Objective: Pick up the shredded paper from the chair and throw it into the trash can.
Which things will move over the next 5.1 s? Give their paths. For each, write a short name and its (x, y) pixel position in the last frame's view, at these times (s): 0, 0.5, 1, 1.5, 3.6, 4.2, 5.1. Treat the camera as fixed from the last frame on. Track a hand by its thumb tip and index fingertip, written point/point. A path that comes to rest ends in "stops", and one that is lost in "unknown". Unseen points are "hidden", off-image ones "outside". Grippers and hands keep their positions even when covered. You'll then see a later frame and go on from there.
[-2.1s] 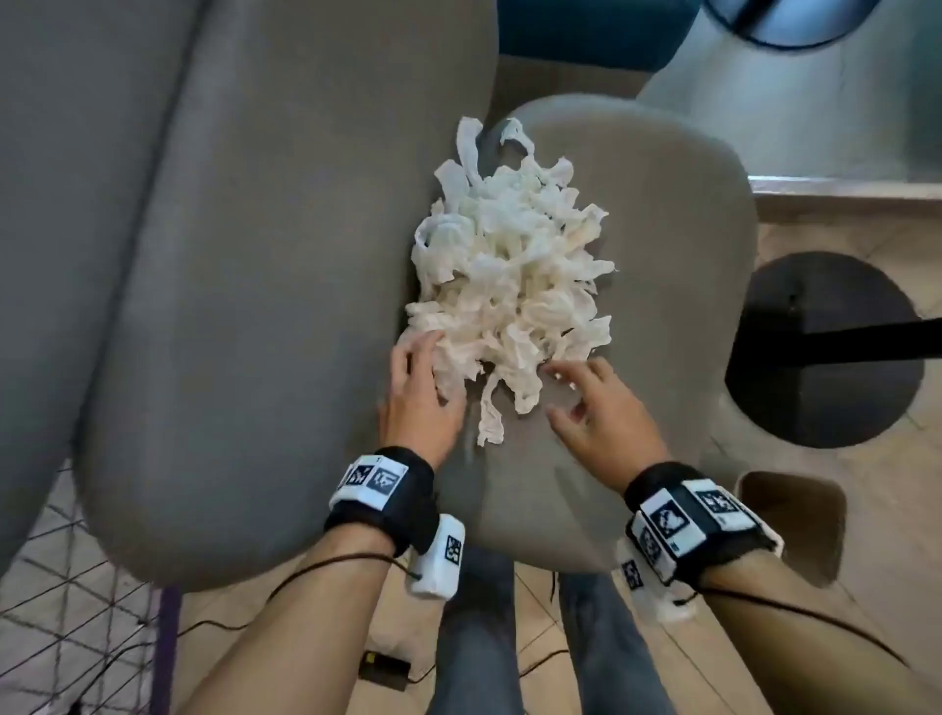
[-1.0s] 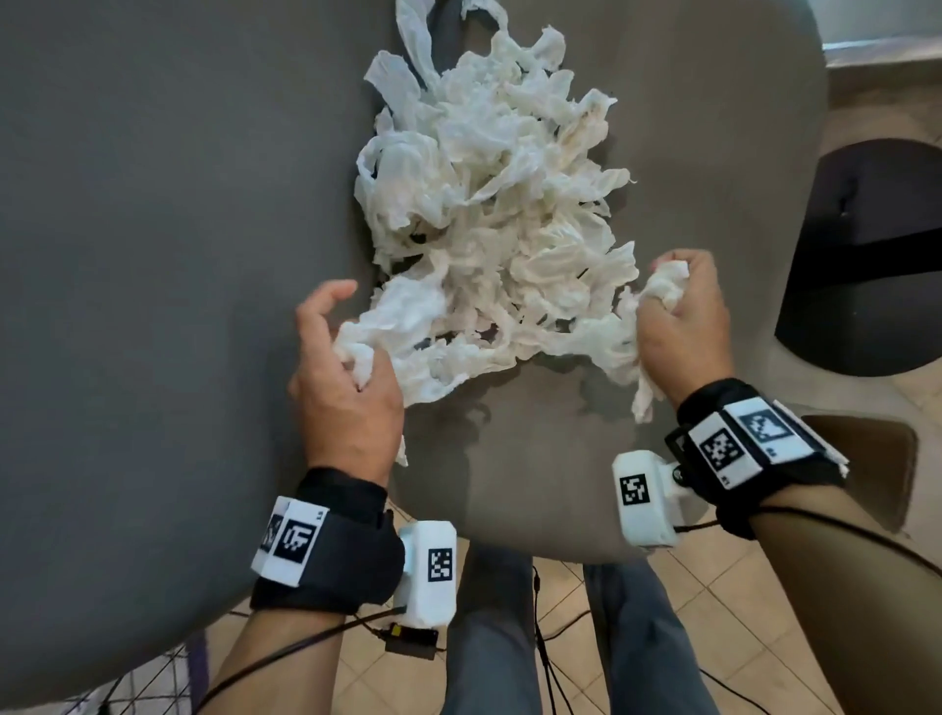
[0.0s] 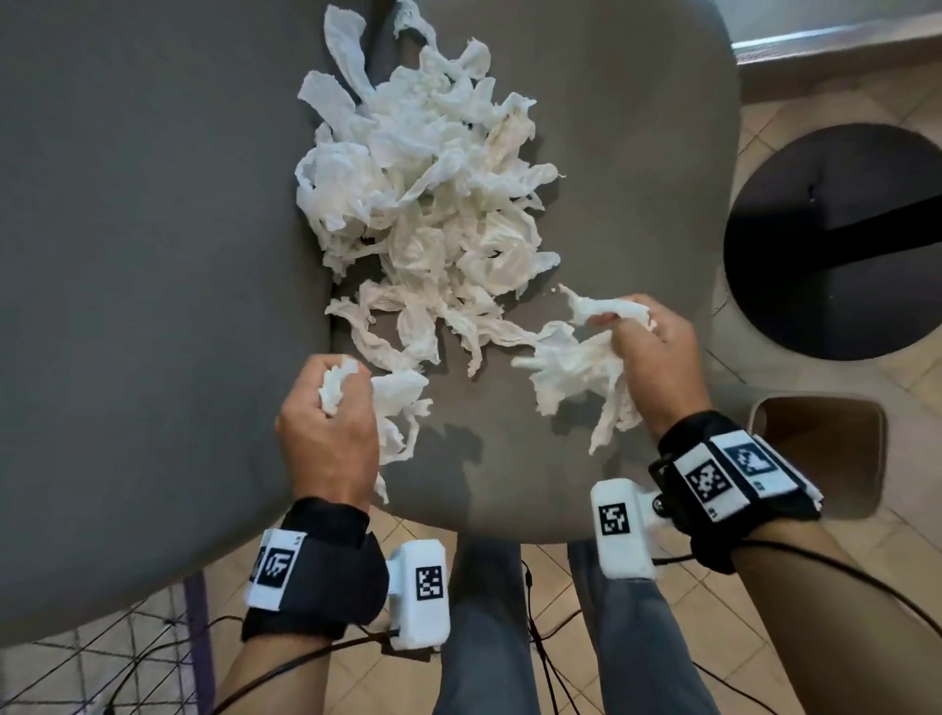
wad of shredded white paper: (380, 401) (456, 397) (597, 388) (741, 546) (763, 434) (763, 434) hidden
wad of shredded white paper: (586, 361) (586, 379) (724, 492) (912, 619) hidden hidden hidden
wad of shredded white paper: hidden hidden hidden hidden (528, 337) (528, 337) (537, 300)
left hand: (355, 377)/(364, 382) (475, 375)/(486, 369) (699, 397)/(620, 421) (884, 583)/(861, 541) unknown
right hand: (608, 326)/(593, 325) (604, 310)/(589, 292) (810, 387)/(781, 452) (913, 640)/outside unknown

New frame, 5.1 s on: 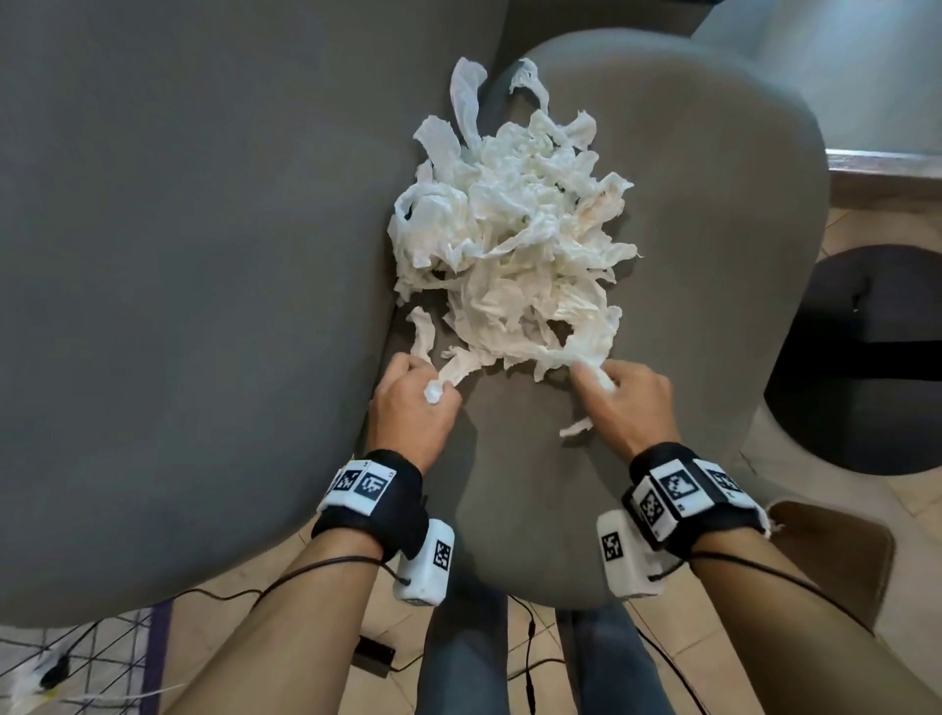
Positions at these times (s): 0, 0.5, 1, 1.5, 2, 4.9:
wad of shredded white paper: (439, 372) (474, 365) (447, 384) (449, 411) (647, 589) hidden
wad of shredded white paper: (592, 369) (594, 361) (534, 379) (562, 426) (754, 695) hidden
left hand: (445, 385)/(436, 397) (492, 371)/(479, 379) (411, 402)/(434, 375) (441, 426)/(444, 419) (679, 606)/(692, 614) unknown
right hand: (582, 367)/(592, 403) (612, 341)/(601, 355) (559, 370)/(553, 341) (567, 414)/(569, 419) (793, 673)/(784, 693) unknown

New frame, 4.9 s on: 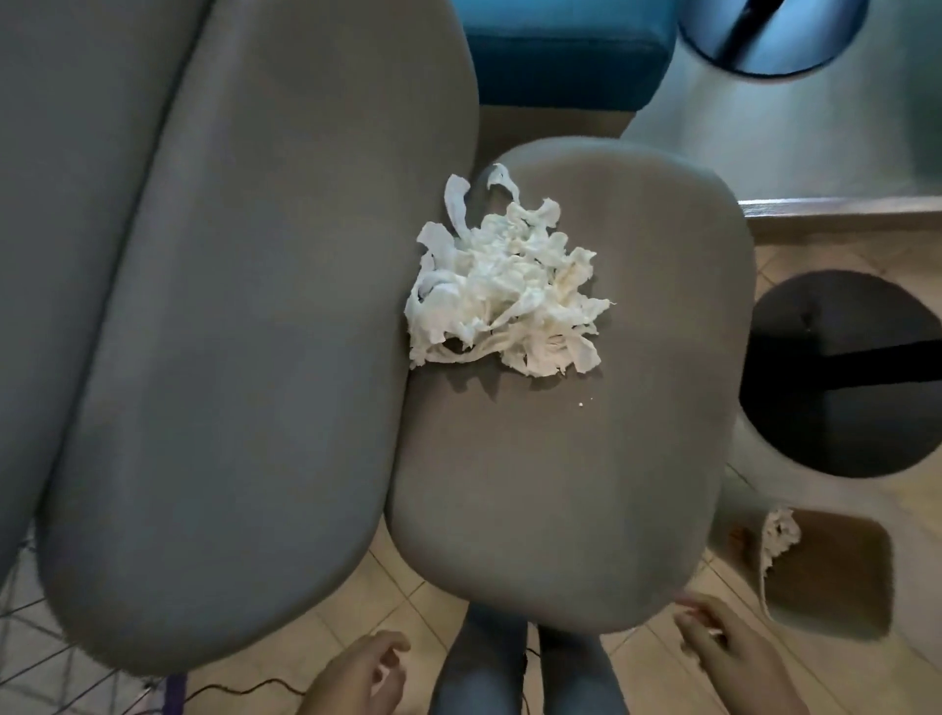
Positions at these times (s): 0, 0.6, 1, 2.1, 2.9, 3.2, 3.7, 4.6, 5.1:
wad of shredded white paper: (439, 313) (439, 313) (423, 337) (464, 334) (472, 428) (459, 431) (476, 472) outside outside
wad of shredded white paper: (567, 336) (567, 336) (586, 340) (580, 328) (640, 391) (620, 367) (635, 434) outside (895, 697)

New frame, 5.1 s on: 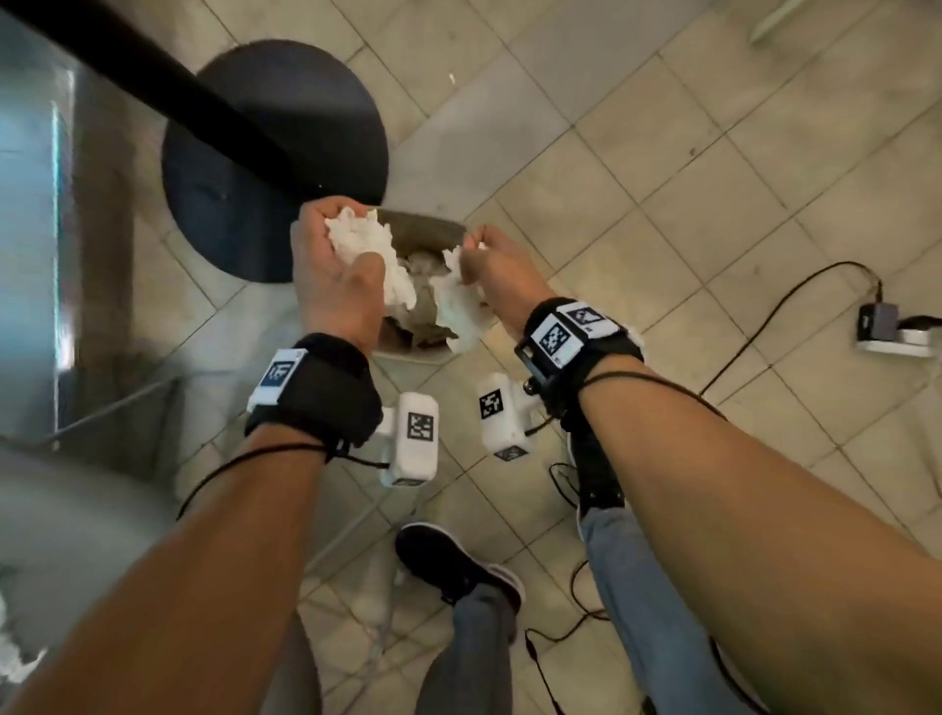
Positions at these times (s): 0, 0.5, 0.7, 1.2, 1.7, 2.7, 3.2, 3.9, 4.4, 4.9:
wad of shredded white paper: (371, 254) (390, 286) (409, 300) hidden hidden hidden hidden hidden hidden hidden
wad of shredded white paper: (459, 299) (436, 296) (437, 297) hidden hidden hidden hidden hidden hidden hidden
wad of shredded white paper: hidden hidden hidden outside outside outside (41, 700) outside outside outside
left hand: (366, 273)/(358, 216) (401, 302)/(383, 260) (404, 348)/(392, 319) unknown
right hand: (464, 269)/(464, 257) (447, 307)/(429, 263) (495, 345)/(473, 319) unknown

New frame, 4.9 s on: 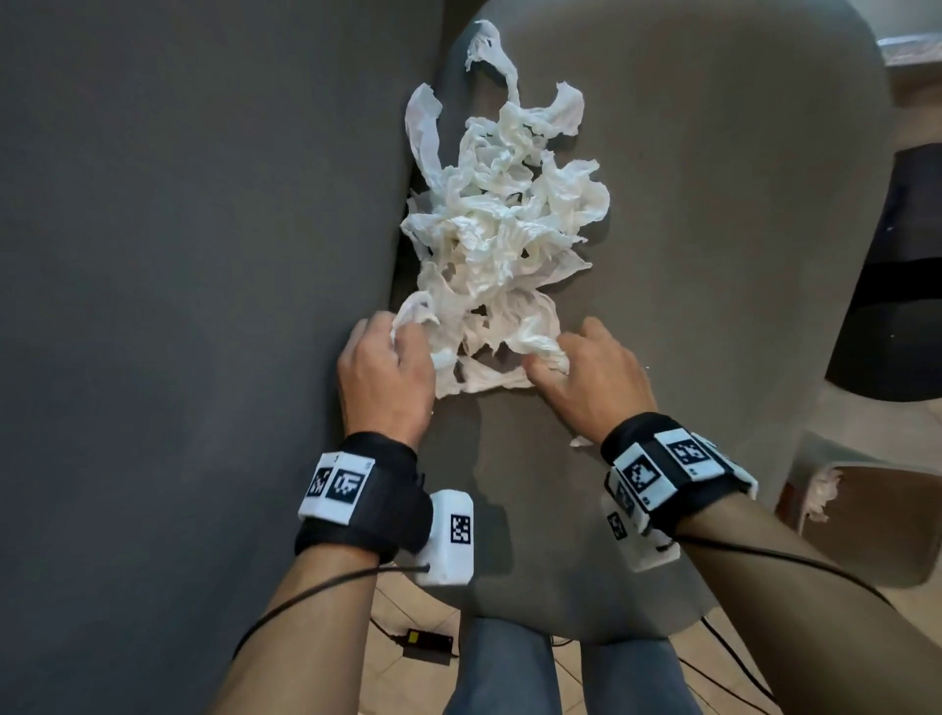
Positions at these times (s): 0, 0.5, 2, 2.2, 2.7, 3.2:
wad of shredded white paper: (418, 324) (447, 340) (639, 333) (623, 340) (765, 524) (739, 592)
wad of shredded white paper: (548, 351) (536, 313) (748, 564) (780, 624) (796, 712) outside
left hand: (401, 325)/(402, 356) (460, 347)/(428, 313) (658, 356)/(637, 317) (657, 361)/(620, 360) (796, 519)/(835, 537) (810, 618)/(758, 661)
right hand: (530, 354)/(558, 367) (534, 326)/(534, 289) (781, 515)/(766, 480) (815, 559)/(783, 586) (863, 645)/(814, 643) (875, 710)/outside

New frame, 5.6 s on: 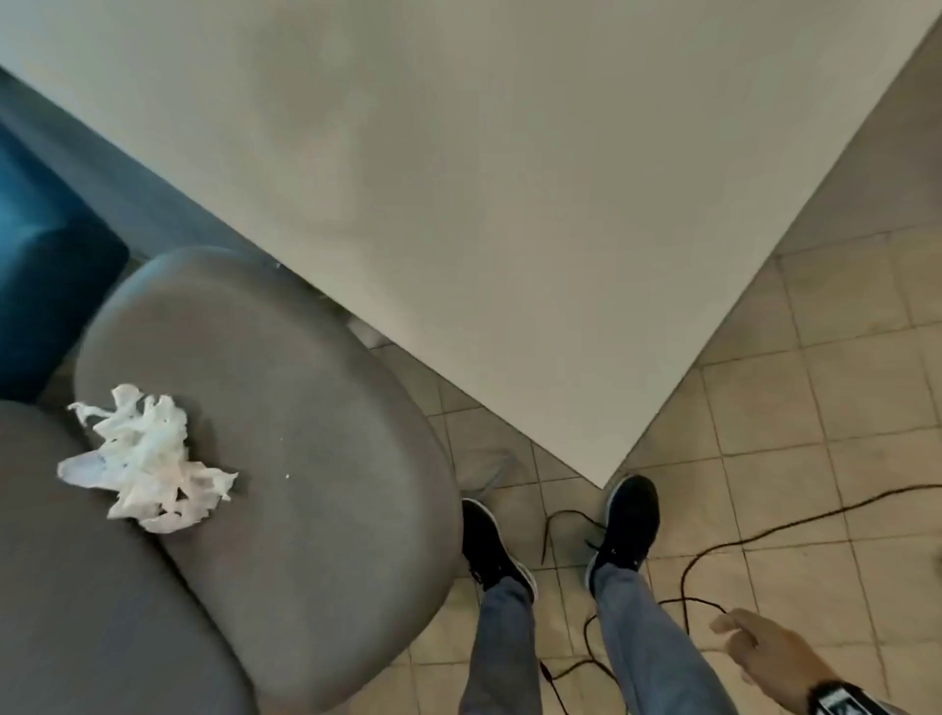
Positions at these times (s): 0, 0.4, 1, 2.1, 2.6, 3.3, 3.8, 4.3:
wad of shredded white paper: (130, 427) (130, 427) (130, 427) (121, 432) (98, 479) (15, 527) (141, 594) (187, 613)
wad of shredded white paper: (180, 486) (180, 486) (180, 486) (162, 456) (163, 443) (186, 454) (221, 484) (210, 483)

